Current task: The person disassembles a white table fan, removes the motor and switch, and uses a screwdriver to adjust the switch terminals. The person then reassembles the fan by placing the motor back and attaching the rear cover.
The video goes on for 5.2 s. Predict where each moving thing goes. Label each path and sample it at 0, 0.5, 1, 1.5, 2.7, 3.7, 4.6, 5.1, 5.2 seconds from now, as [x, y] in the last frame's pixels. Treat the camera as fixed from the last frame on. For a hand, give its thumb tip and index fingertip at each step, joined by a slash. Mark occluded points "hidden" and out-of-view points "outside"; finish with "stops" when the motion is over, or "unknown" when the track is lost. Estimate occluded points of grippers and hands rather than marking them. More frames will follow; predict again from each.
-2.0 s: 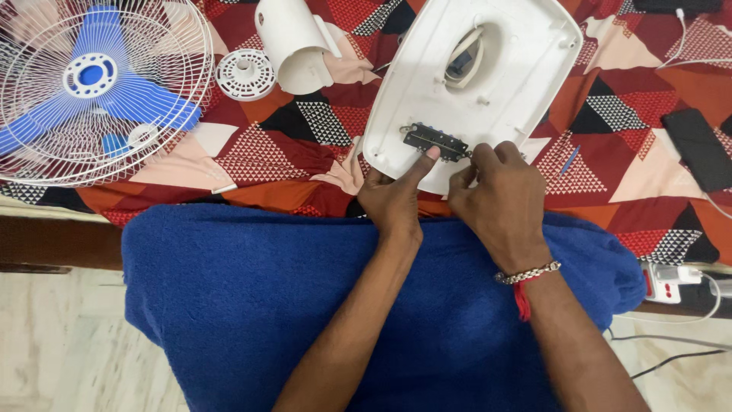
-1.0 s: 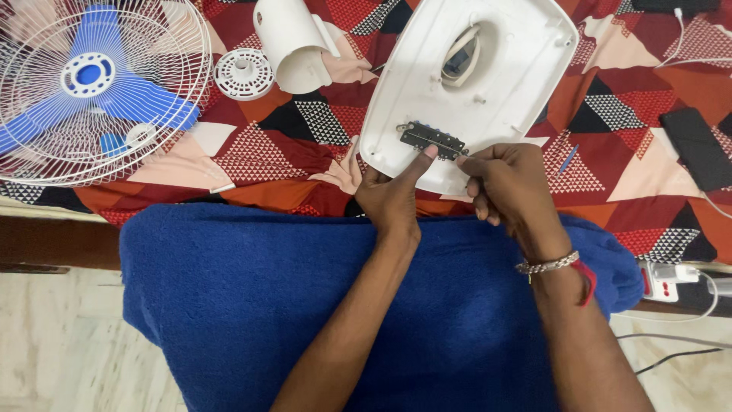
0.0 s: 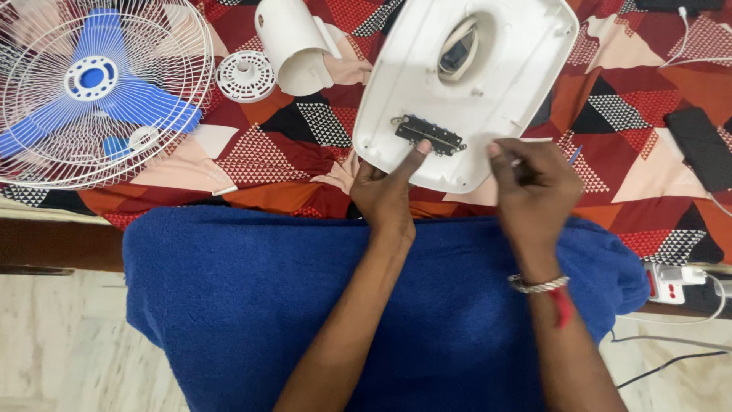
white plastic fan base: [465, 80] [463, 74] [464, 73] [462, 73] [481, 84] stops
small blue screwdriver: hidden hidden hidden [516, 177] [434, 146] [429, 138] [438, 135] stops
left hand: [423, 148]/[397, 131] [383, 135]/[386, 131] [376, 135]/[385, 129] [369, 132]/[377, 121] [387, 146]/[380, 115] stops
right hand: [496, 150]/[503, 148] [509, 182]/[518, 177] [510, 174]/[518, 172] [481, 180]/[490, 179] [411, 135]/[452, 104] [413, 136]/[476, 67] [419, 129]/[472, 64] [419, 130]/[470, 60] [418, 131]/[471, 58]

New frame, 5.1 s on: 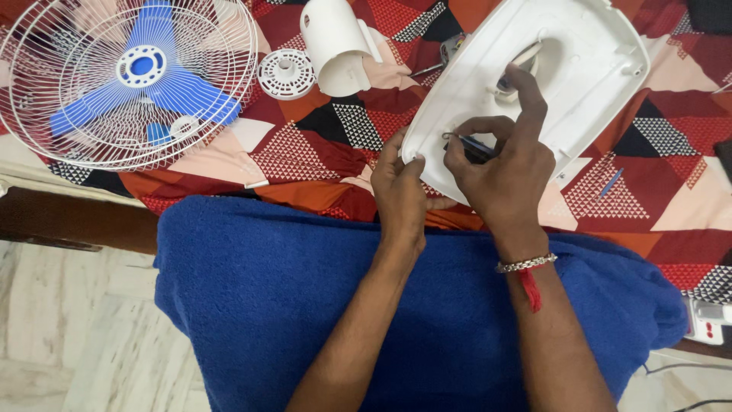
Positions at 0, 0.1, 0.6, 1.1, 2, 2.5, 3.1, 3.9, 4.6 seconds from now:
small blue screwdriver: [476, 144] [476, 145] [480, 146] [475, 152] [472, 160] [474, 165] [479, 163] [473, 153] [469, 158]
right hand: [455, 141]/[517, 73] [455, 141]/[520, 71] [454, 139]/[518, 70] [468, 148]/[489, 80] [451, 141]/[502, 90] [452, 146]/[525, 101] [455, 145]/[462, 131] [454, 143]/[465, 136] [454, 147]/[459, 133]

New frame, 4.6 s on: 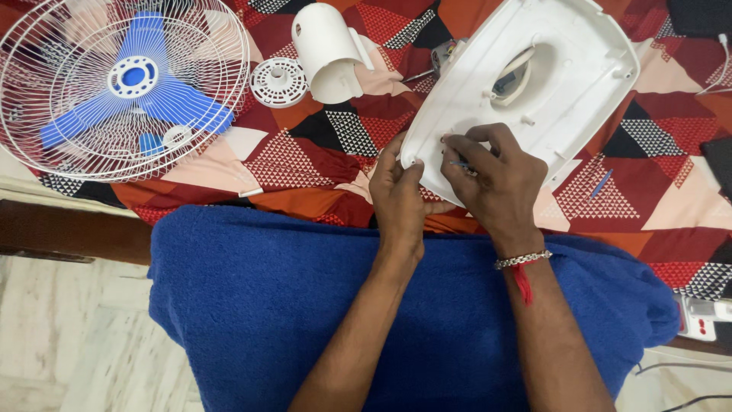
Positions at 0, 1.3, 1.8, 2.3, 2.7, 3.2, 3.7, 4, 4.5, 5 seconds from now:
small blue screwdriver: [462, 164] [475, 164] [486, 154] [500, 156] [488, 166] hidden hidden hidden hidden hidden
left hand: [418, 162]/[415, 131] [417, 161]/[413, 132] [418, 162]/[416, 132] [418, 161]/[415, 133] [405, 143]/[420, 134] [402, 141]/[421, 137] [404, 141]/[422, 136] stops
right hand: [448, 154]/[452, 140] [448, 143]/[459, 136] [472, 177]/[456, 155] [479, 149]/[475, 137] [464, 156]/[483, 141] [465, 169]/[462, 164] [464, 168]/[462, 164] [464, 166]/[462, 163] [461, 154]/[479, 153] [449, 160]/[460, 134]

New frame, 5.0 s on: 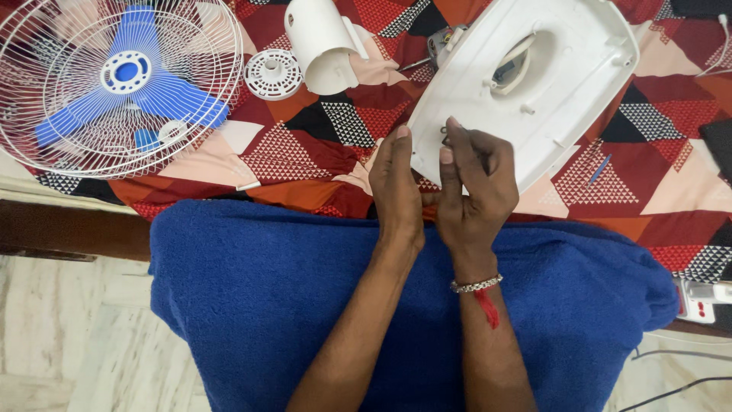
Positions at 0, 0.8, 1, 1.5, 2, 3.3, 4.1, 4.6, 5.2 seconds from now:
left hand: [402, 132]/[419, 126] [405, 134]/[424, 129] [403, 133]/[422, 128] [402, 134]/[424, 129] [408, 132]/[428, 135] [405, 135]/[423, 130] [406, 134]/[428, 134] [413, 140]/[430, 136] [416, 141]/[436, 145]
right hand: [444, 147]/[454, 121] [455, 144]/[476, 129] [461, 144]/[485, 133] [462, 152]/[469, 131] [457, 154]/[458, 134] [462, 147]/[470, 141] [468, 150]/[475, 150] [478, 161]/[490, 169] [477, 165]/[486, 173]

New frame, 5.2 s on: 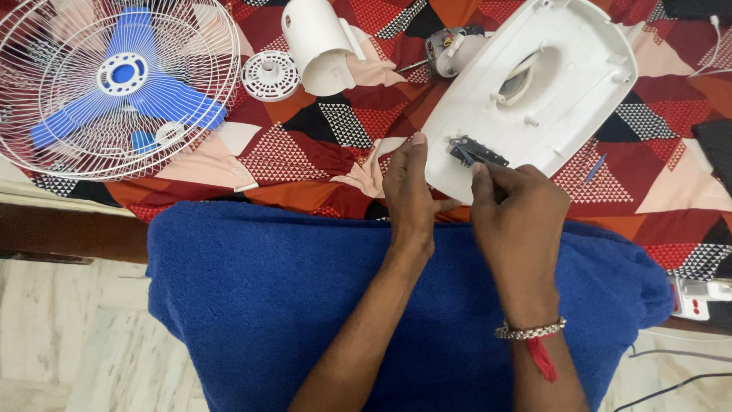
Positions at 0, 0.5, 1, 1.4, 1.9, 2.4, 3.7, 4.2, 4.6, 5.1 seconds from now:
left hand: [416, 141]/[436, 145] [425, 140]/[444, 149] [426, 142]/[444, 150] [424, 139]/[445, 149] [426, 139]/[445, 149] [419, 140]/[440, 151] [427, 143]/[442, 152] [432, 140]/[444, 159] [429, 148]/[442, 160] [431, 144]/[444, 154]
right hand: [477, 165]/[486, 173] [486, 172]/[490, 171] [483, 174]/[488, 180] [486, 174]/[490, 178] [484, 175]/[490, 188] [480, 172]/[464, 184] [470, 162]/[478, 162] [473, 165]/[487, 169] [481, 159]/[480, 176] [475, 158]/[482, 163]

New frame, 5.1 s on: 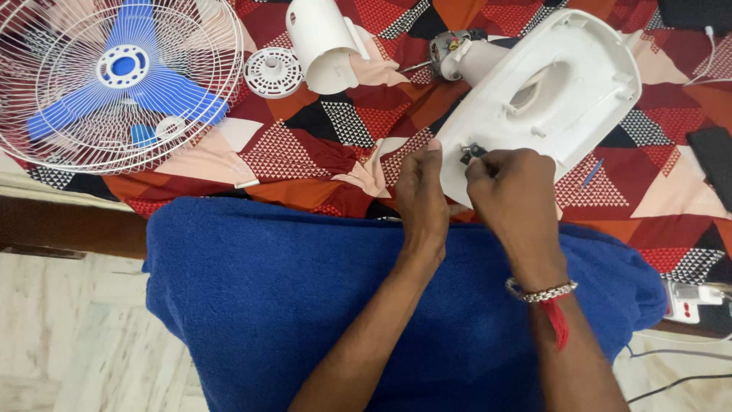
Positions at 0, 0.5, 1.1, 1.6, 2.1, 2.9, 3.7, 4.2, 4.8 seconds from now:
right hand: [475, 160]/[481, 164] [476, 162]/[482, 159] [474, 171]/[488, 169] [475, 170]/[482, 170] [472, 168]/[478, 171] [479, 156]/[481, 160] [474, 169]/[484, 170] [483, 185]/[477, 164] [477, 183]/[477, 162]

